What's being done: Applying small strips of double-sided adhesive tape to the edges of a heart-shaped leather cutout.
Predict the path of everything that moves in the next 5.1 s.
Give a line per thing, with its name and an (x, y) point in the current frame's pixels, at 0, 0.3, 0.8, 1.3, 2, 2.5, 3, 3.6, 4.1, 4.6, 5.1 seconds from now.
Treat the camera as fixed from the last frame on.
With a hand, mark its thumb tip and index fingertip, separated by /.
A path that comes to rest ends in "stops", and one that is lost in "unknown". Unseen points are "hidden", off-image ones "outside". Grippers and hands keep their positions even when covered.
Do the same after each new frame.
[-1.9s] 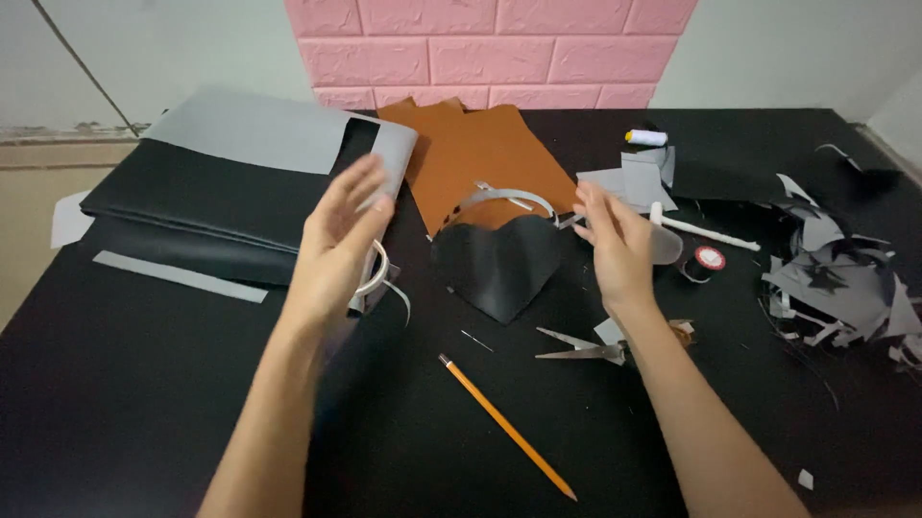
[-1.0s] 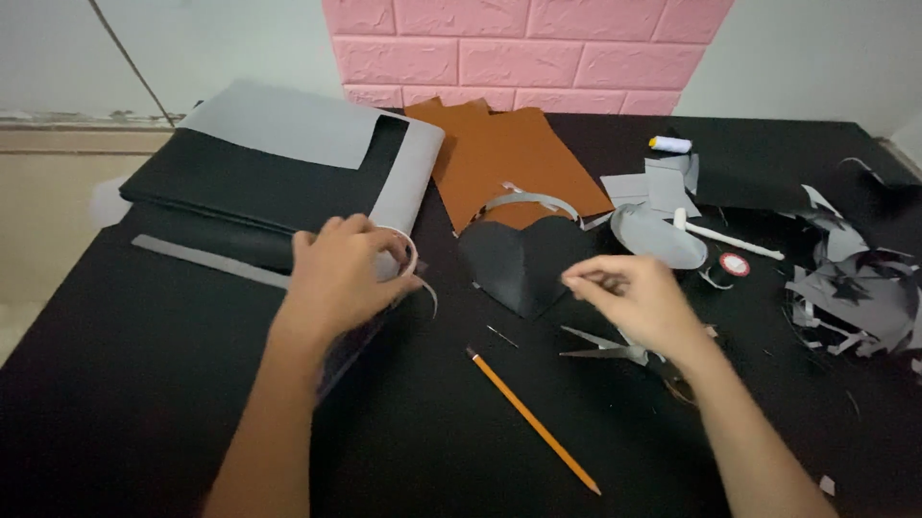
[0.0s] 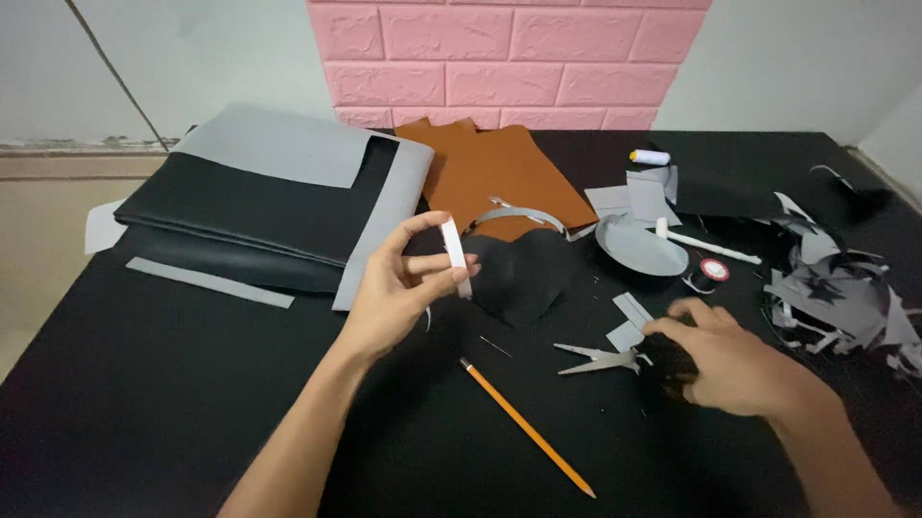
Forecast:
white double-sided tape roll: (455, 258) (451, 270) (445, 285) (444, 312) (447, 317) (448, 302) (357, 250) (365, 256) stops
scissors with amber handles: (630, 358) (628, 358) (619, 304) (552, 292) (536, 293) (558, 288) (566, 299) (560, 305) (570, 299) (607, 342) (606, 343)
small white-backed tape piece: hidden hidden hidden hidden (471, 277) (489, 272) (498, 283) (500, 291) (466, 272) (401, 241) (381, 229)
left hand: (461, 275)/(450, 217) (461, 275)/(452, 235) (461, 280)/(462, 240) (469, 312)/(477, 269) (475, 319)/(480, 270) (468, 310)/(466, 234) (382, 271)/(390, 231) (509, 307)/(476, 262) (468, 276)/(451, 267) (407, 242)/(393, 241) (384, 232)/(383, 225)
right hand: (691, 392)/(640, 334) (686, 374)/(633, 326) (662, 336)/(640, 286) (588, 327)/(559, 277) (581, 321)/(547, 283) (590, 328)/(559, 278) (598, 332)/(569, 283) (594, 341)/(561, 292) (600, 346)/(574, 293) (646, 372)/(614, 333) (474, 363)/(471, 354)

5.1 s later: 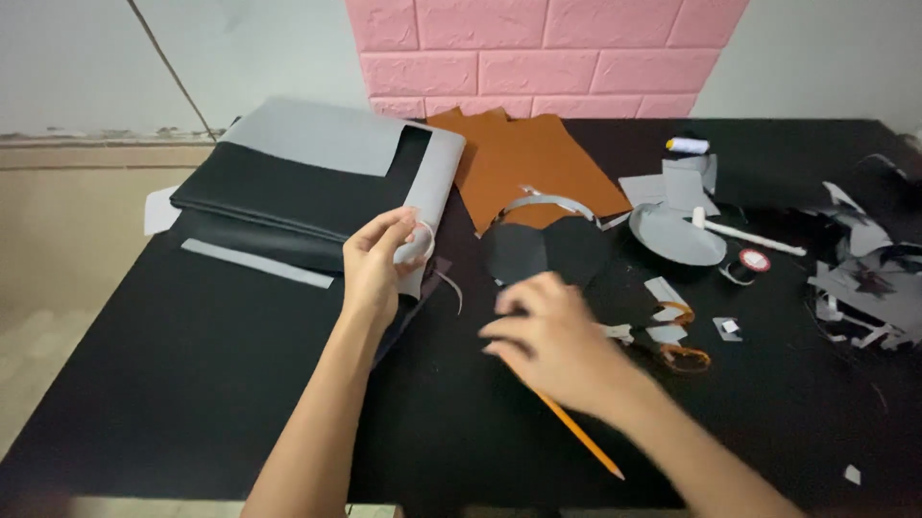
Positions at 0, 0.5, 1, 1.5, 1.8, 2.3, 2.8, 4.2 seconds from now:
small white-backed tape piece: (413, 216) (413, 215) (440, 227) (441, 226) (492, 259) (502, 273) (506, 290) (500, 289)
small gray leather cutout: hidden hidden hidden (493, 267) (523, 259) (514, 272) (511, 288) (505, 290)
left hand: (417, 218)/(415, 213) (409, 215)/(415, 218) (441, 227)/(442, 229) (448, 224)/(442, 222) (493, 261)/(487, 243) (500, 275)/(486, 235) (502, 290)/(481, 255) (488, 262)/(482, 251)
right hand: (501, 347)/(498, 338) (451, 360)/(450, 365) (440, 353)/(438, 356) (503, 270)/(496, 253) (534, 258)/(531, 241) (522, 272)/(518, 255) (517, 288)/(510, 276) (512, 294)/(508, 266)

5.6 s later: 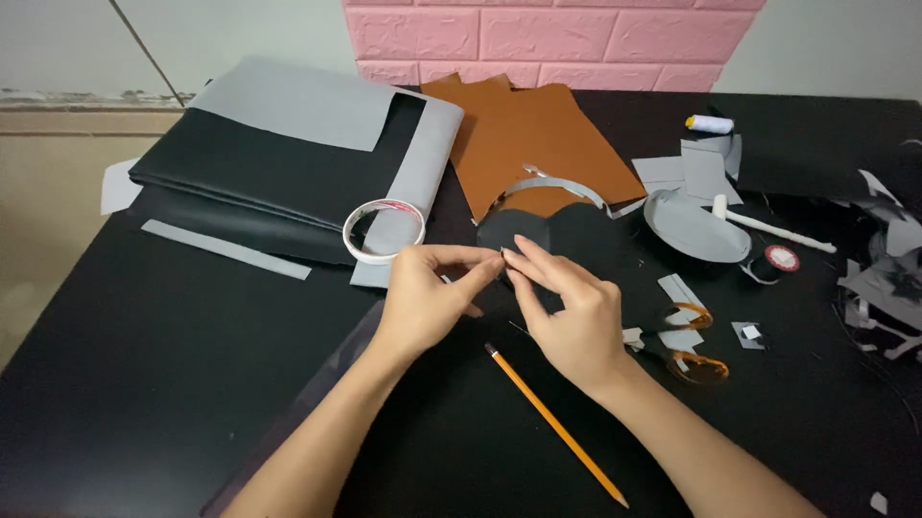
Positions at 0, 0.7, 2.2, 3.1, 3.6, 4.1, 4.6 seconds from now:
small white-backed tape piece: (503, 256) (499, 260) (503, 268) (510, 261) (501, 262) (774, 335) (773, 368)
small gray leather cutout: (506, 259) (504, 263) (506, 271) (511, 262) (509, 262) (526, 248) (514, 240)
left hand: (506, 265)/(502, 252) (504, 264)/(498, 245) (505, 271)/(505, 254) (507, 272)/(510, 265) (486, 265)/(494, 266) (754, 325)/(739, 314) (692, 246)/(701, 236)
right hand: (512, 271)/(508, 240) (508, 273)/(511, 238) (516, 275)/(510, 245) (517, 271)/(515, 232) (521, 265)/(522, 229) (537, 250)/(539, 230) (535, 255)/(527, 237)

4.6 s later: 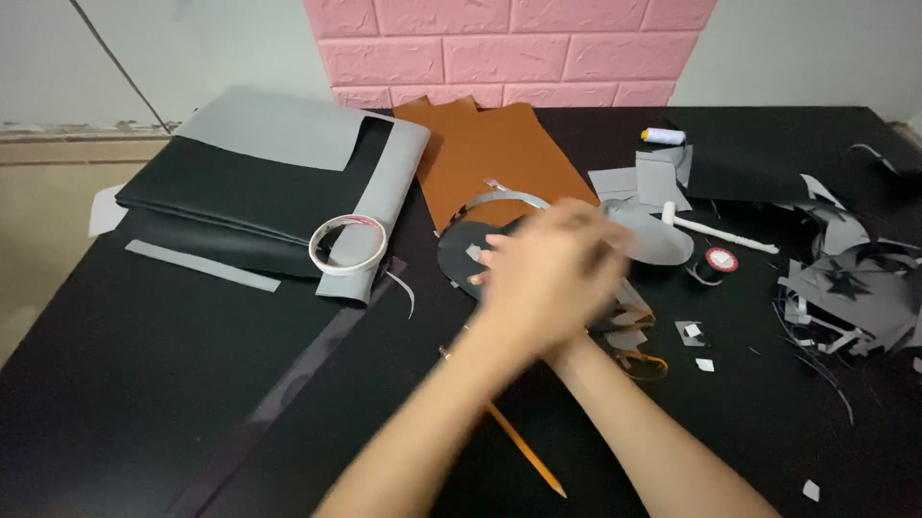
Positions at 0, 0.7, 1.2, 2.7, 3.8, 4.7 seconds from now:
left hand: (609, 251)/(619, 242) (458, 259)/(465, 250) (459, 260)/(465, 253) (450, 273)/(471, 254) (466, 252)/(467, 245) (461, 255)/(460, 244)
right hand: (492, 265)/(488, 248) (475, 264)/(477, 237) (477, 261)/(481, 235) (482, 266)/(492, 234) (478, 263)/(484, 227) (474, 270)/(481, 226)

